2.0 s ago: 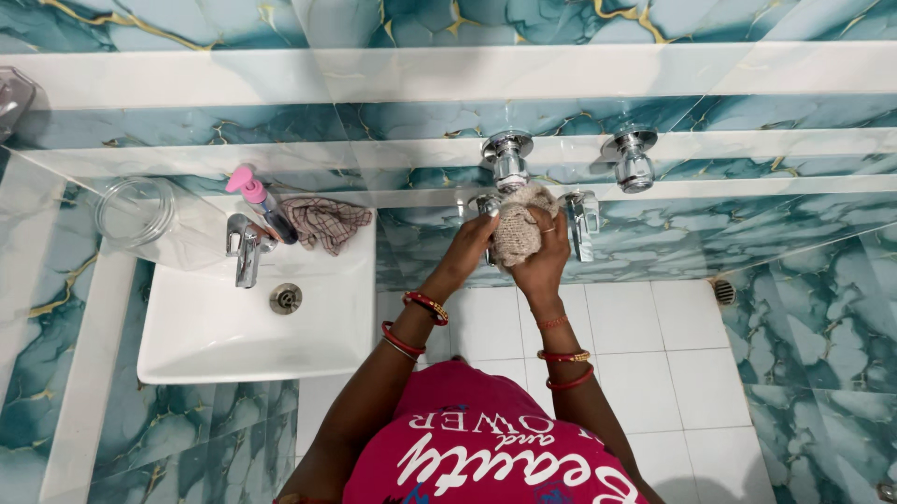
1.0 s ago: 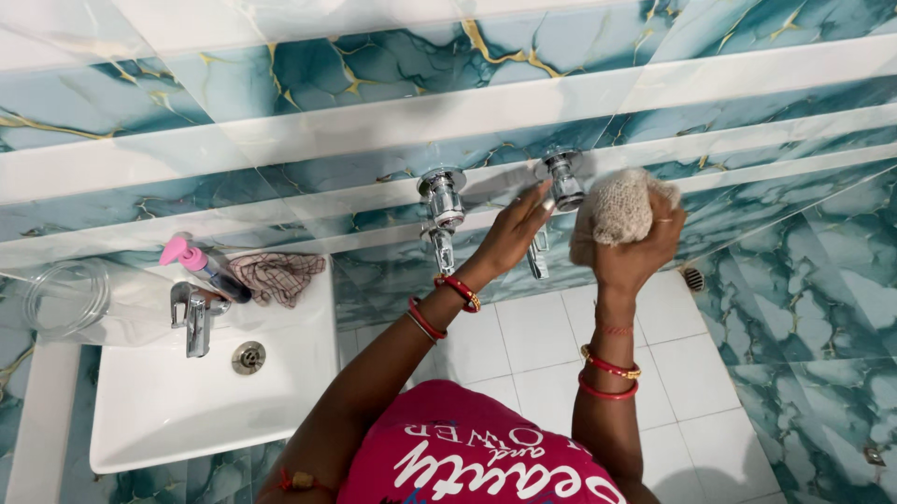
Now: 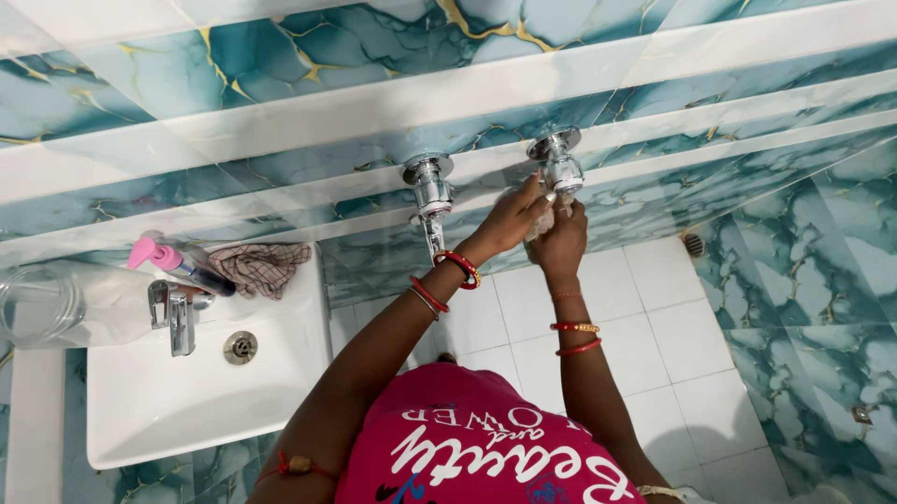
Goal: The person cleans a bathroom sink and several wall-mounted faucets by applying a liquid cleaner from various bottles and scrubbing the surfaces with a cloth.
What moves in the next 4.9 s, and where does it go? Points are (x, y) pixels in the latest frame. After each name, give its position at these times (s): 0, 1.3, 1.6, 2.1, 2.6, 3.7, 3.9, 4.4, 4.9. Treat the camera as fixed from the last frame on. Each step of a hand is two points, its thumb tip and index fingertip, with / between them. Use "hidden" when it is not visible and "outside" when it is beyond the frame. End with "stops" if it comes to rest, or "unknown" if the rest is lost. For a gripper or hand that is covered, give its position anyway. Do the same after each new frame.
beige knitted cloth: (547, 224) (557, 257) (569, 278) (536, 243) (470, 231) (282, 298) (301, 305) (282, 321) (332, 316)
left hand: (548, 204)/(540, 172) (508, 250)/(509, 245) (490, 246)/(491, 242) (467, 254)/(471, 246) (433, 246)/(440, 237) (248, 309)/(272, 289) (246, 310)/(270, 293) (255, 336)/(279, 321) (318, 325)/(274, 299)
right hand: (534, 225)/(553, 202) (556, 253)/(560, 237) (564, 273)/(582, 257) (519, 261)/(532, 234) (465, 243)/(480, 215) (289, 330)/(267, 295) (300, 331)/(281, 291) (286, 353)/(267, 316) (324, 303)/(309, 304)

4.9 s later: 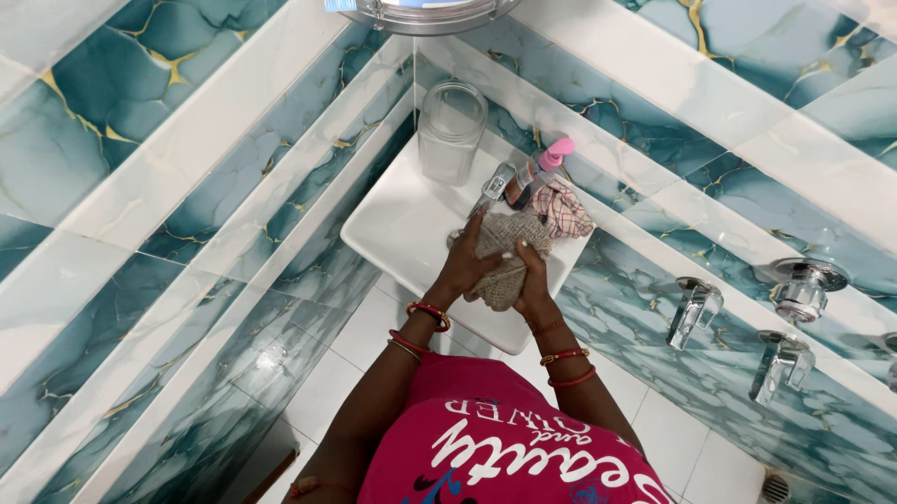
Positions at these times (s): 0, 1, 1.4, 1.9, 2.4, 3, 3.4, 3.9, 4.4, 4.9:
beige knitted cloth: (505, 255) (501, 282) (537, 249) (566, 246) (515, 238) (452, 115) (469, 112) stops
left hand: (503, 253)/(487, 207) (506, 227)/(510, 236) (484, 230)/(492, 237) (453, 231)/(466, 242) (448, 236)/(445, 249) (440, 232)/(448, 244) (450, 230)/(457, 226) (488, 194)/(490, 191) (460, 195)/(467, 201) (478, 191)/(486, 193)
right hand: (518, 241)/(500, 232) (517, 248)/(493, 256) (531, 245)/(555, 233) (557, 238)/(583, 223) (497, 236)/(519, 209) (451, 150)/(453, 86) (505, 154)/(514, 131) (505, 221)/(491, 221) (477, 222)/(468, 213) (501, 209)/(494, 216)

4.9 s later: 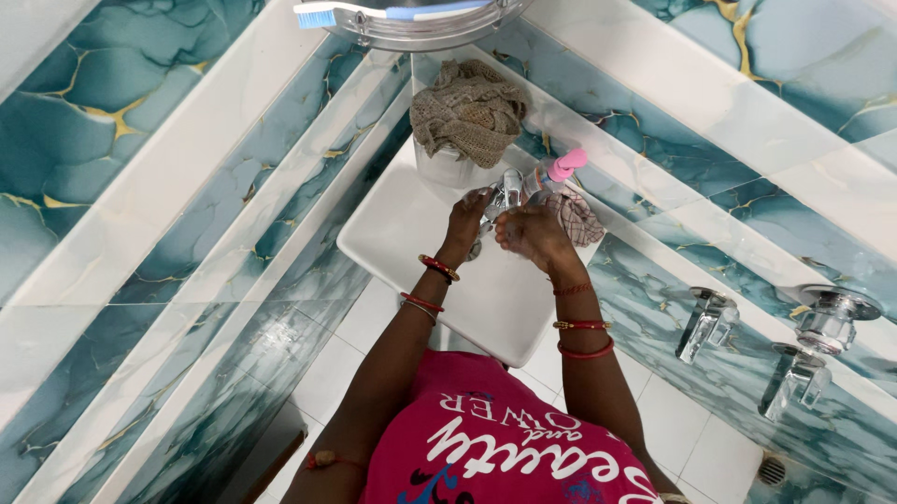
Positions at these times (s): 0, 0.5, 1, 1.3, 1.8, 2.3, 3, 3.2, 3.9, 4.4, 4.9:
chrome sink faucet lever: (510, 189) (510, 189) (510, 189) (529, 193) (514, 194) (513, 188) (513, 188) (504, 187) (511, 182) (509, 189) (514, 192)
left hand: (485, 194)/(493, 195) (488, 201)/(499, 217) (517, 217)/(514, 201) (511, 200)/(515, 197) (509, 199)/(513, 207) (469, 201)/(477, 200) (487, 201)/(490, 195) (488, 192)/(490, 193) (508, 198)/(499, 209) (497, 187)/(502, 196) (480, 183)/(496, 193)
right hand: (510, 216)/(502, 223) (507, 237)/(493, 237) (504, 226)/(489, 222) (532, 225)/(528, 232) (563, 212)/(559, 202) (512, 224)/(504, 226) (491, 216)/(476, 208) (487, 214)/(472, 204) (487, 215)/(471, 207) (531, 196)/(524, 199) (482, 248)/(474, 235)

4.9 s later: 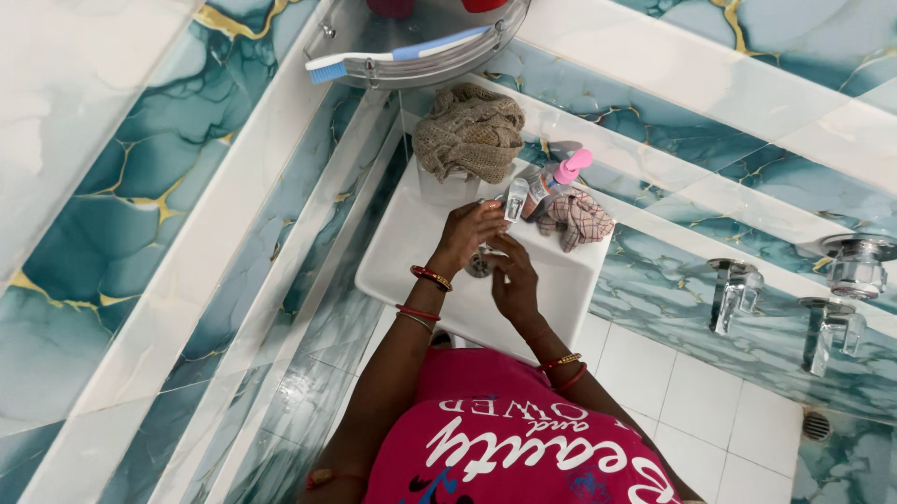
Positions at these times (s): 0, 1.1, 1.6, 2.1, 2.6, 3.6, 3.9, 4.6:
left hand: (481, 199)/(498, 205) (496, 203)/(499, 200) (484, 198)/(495, 204) (499, 213)/(502, 213) (520, 214)/(523, 219) (481, 184)/(505, 198) (474, 208)/(492, 222) (508, 208)/(510, 215)
right hand: (500, 262)/(490, 251) (514, 217)/(509, 225) (519, 230)/(508, 225) (498, 230)/(487, 227) (501, 219)/(511, 234) (522, 202)/(509, 202) (509, 249)/(499, 247) (496, 228)/(490, 222)

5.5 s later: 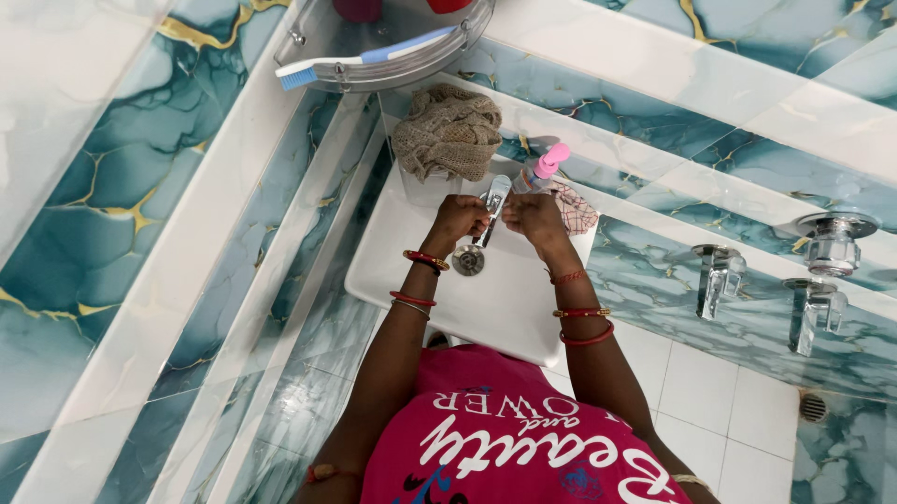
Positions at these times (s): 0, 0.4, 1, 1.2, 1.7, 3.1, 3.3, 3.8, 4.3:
chrome sink faucet lever: (498, 195) (501, 196) (509, 195) (503, 197) (500, 191) (475, 192) (469, 201) (452, 205) (459, 202)
left hand: (487, 212)/(487, 216) (495, 212)/(494, 218) (514, 216)/(513, 223) (498, 215)/(496, 221) (476, 200)/(488, 200) (478, 215)/(481, 219) (460, 221)/(462, 223) (440, 223)/(444, 224) (448, 218)/(451, 222)
right hand: (518, 211)/(506, 207) (495, 245)/(480, 247) (492, 228)/(480, 230) (499, 244)/(490, 248) (508, 208)/(494, 204) (453, 220)/(452, 224) (453, 247)/(444, 244) (741, 185)/(730, 189) (764, 235)/(798, 211)

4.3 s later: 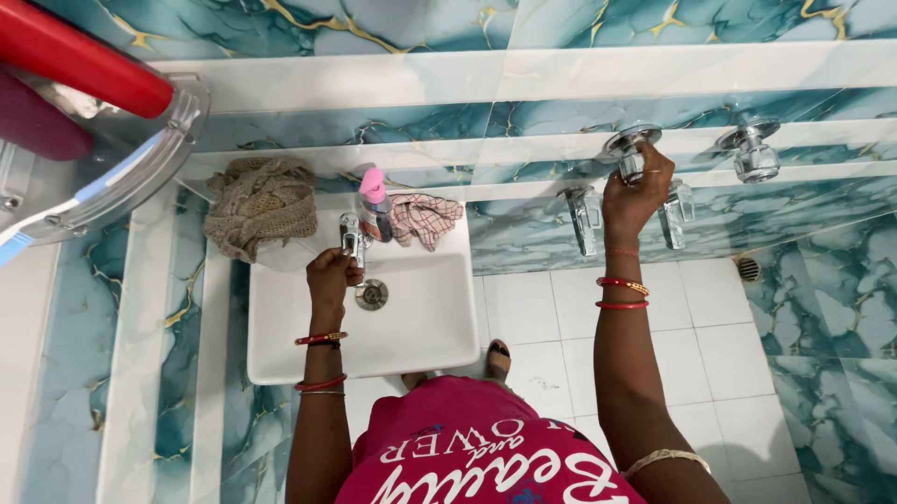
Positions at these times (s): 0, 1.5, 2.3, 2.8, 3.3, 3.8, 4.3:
chrome sink faucet lever: (349, 235) (329, 240) (331, 236) (331, 231) (325, 237) stops
left hand: (347, 251)/(352, 253) (330, 260)/(332, 264) (328, 251)/(333, 253) (330, 250)/(335, 253) (340, 250)/(346, 255) (325, 261)/(330, 265) (322, 261)/(328, 264)
right hand: (623, 170)/(640, 143) (480, 232)/(477, 234) (573, 259)/(576, 238) (378, 280)/(372, 278) (335, 264)/(313, 266) (343, 280)/(341, 280) (647, 197)/(646, 196)

